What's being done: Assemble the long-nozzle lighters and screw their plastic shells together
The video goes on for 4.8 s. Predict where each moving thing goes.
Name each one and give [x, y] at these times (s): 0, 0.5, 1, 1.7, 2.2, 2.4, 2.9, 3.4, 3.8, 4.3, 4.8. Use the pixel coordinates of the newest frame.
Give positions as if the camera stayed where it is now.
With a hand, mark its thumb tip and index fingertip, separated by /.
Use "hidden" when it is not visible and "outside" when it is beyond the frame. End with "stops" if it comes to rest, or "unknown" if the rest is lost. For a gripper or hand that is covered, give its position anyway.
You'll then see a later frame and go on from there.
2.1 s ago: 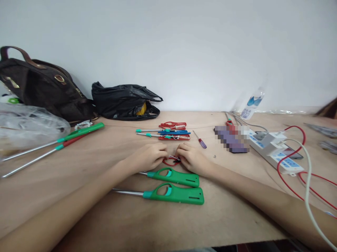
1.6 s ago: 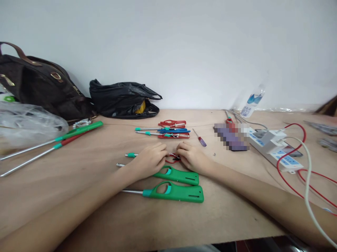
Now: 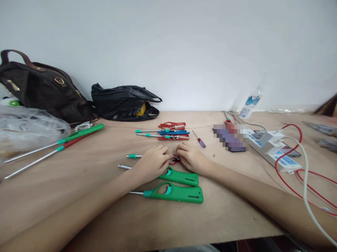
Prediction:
teal plastic trigger: hidden hidden [162, 154] hidden hidden hidden hidden [163, 151] [169, 158] [172, 159] [173, 159]
left hand: [169, 159]/[171, 162] [170, 158]/[172, 160] [160, 149]/[164, 151] [172, 159]/[170, 162] [170, 158]/[170, 162] [169, 157]/[170, 161] [165, 150]/[167, 151] [159, 150]/[163, 152] [167, 155]/[170, 158] [170, 156]/[172, 159] [170, 156]/[173, 159]
right hand: [180, 156]/[176, 160] [179, 156]/[176, 159] [182, 160]/[182, 161] stops

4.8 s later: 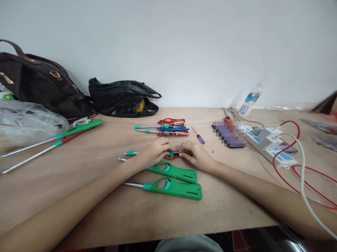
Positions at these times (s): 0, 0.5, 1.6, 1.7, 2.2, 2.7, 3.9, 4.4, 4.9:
left hand: [169, 151]/[172, 154] [171, 156]/[175, 155] [171, 155]/[174, 154] [170, 155]/[174, 154] [171, 155]/[173, 154] [171, 155]/[174, 154] [172, 154]/[170, 159] [167, 154]/[171, 160] [165, 149]/[166, 152]

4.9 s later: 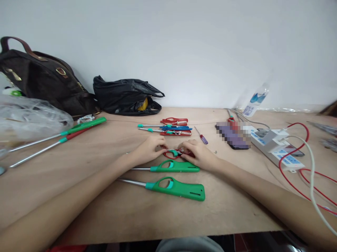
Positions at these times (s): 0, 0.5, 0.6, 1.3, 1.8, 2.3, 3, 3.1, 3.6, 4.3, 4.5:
red plastic shell half: [176, 134] [176, 134] [176, 134] [176, 134] [176, 134] [174, 133] [178, 125] [181, 120] [189, 127] [183, 146] [180, 149]
left hand: [167, 148]/[169, 151] [167, 149]/[169, 152] [168, 149]/[169, 152] [164, 152]/[160, 153] [163, 150]/[159, 154] [161, 151]/[158, 155] [163, 151]/[158, 155] [163, 151]/[159, 155] [162, 151]/[159, 156] [160, 153]/[160, 155] [158, 154]/[161, 154]
right hand: [182, 155]/[179, 153] [181, 155]/[177, 155] [181, 154]/[178, 155] [182, 155]/[177, 154] [190, 135]/[185, 136] [183, 133]/[183, 135] [188, 120]/[186, 123] [187, 118]/[188, 122] [191, 130]/[192, 127] [189, 148]/[184, 143] [186, 152]/[181, 146]

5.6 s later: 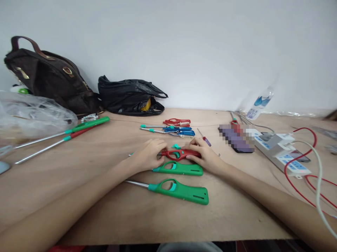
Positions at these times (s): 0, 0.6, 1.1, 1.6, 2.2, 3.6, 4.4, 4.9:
red long-nozzle lighter body: [177, 156] [178, 155] [179, 154] [178, 154] [177, 151] [182, 153] [179, 150] [185, 140]
red plastic shell half: [182, 153] [182, 153] [183, 152] [180, 153] [179, 151] [186, 152] [180, 150] [186, 140]
teal plastic trigger: [177, 155] [178, 155] [178, 155] [178, 154] hidden [185, 154] hidden hidden
left hand: [161, 156]/[167, 154] [163, 153]/[164, 156] [164, 154]/[165, 157] [165, 153]/[164, 156] [166, 152]/[165, 154] [171, 149]/[174, 150] [176, 152]/[177, 152] [158, 138]/[159, 128]
right hand: [187, 156]/[180, 149] [186, 156]/[181, 150] [186, 157]/[182, 151] [187, 156]/[182, 151] [187, 153]/[186, 152] [185, 159]/[185, 155] [174, 153]/[174, 154] [183, 141]/[187, 142]

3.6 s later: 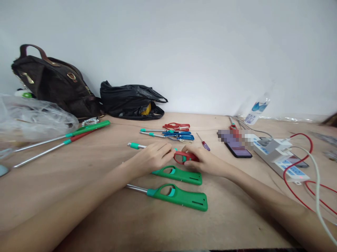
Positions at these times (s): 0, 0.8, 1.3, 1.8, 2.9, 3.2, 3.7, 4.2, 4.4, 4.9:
red long-nozzle lighter body: [182, 157] [178, 154] [185, 144] [179, 153] [174, 148] [176, 149] [186, 160] [185, 160] [185, 159] [183, 157]
red plastic shell half: [185, 157] [180, 155] [186, 144] hidden [177, 148] [180, 149] [188, 160] [189, 160] [188, 159] [187, 157]
left hand: [170, 154]/[173, 155] [175, 156]/[176, 156] [158, 142]/[159, 133] [172, 153]/[165, 153] [166, 149]/[160, 152] [162, 149]/[157, 152] [187, 159]/[187, 161] [185, 162]/[183, 164] [183, 161]/[181, 163] [182, 158]/[179, 162]
right hand: [184, 163]/[185, 159] [174, 158]/[173, 158] [182, 146]/[186, 146] [180, 150]/[180, 157] [181, 152]/[181, 146] [195, 152]/[196, 151] [191, 160]/[189, 160] [211, 149]/[209, 152] [225, 154]/[222, 157] [222, 157]/[219, 160]

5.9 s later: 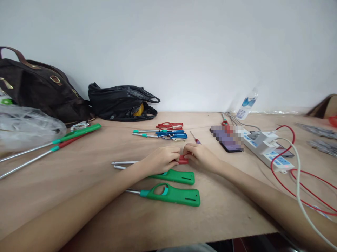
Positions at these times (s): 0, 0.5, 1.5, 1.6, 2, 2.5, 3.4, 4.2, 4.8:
small purple-handled screwdriver: [196, 140] [196, 140] [198, 140] [199, 140] [208, 126] [193, 136] [190, 138] [189, 142] [189, 142]
right hand: [187, 155]/[186, 158] [187, 156]/[186, 160] [203, 139]/[204, 140] [203, 137]/[206, 137] [207, 125]/[209, 127] [195, 129]/[194, 131] [191, 135]/[188, 132] [189, 138]/[187, 138] [184, 137]/[185, 137]

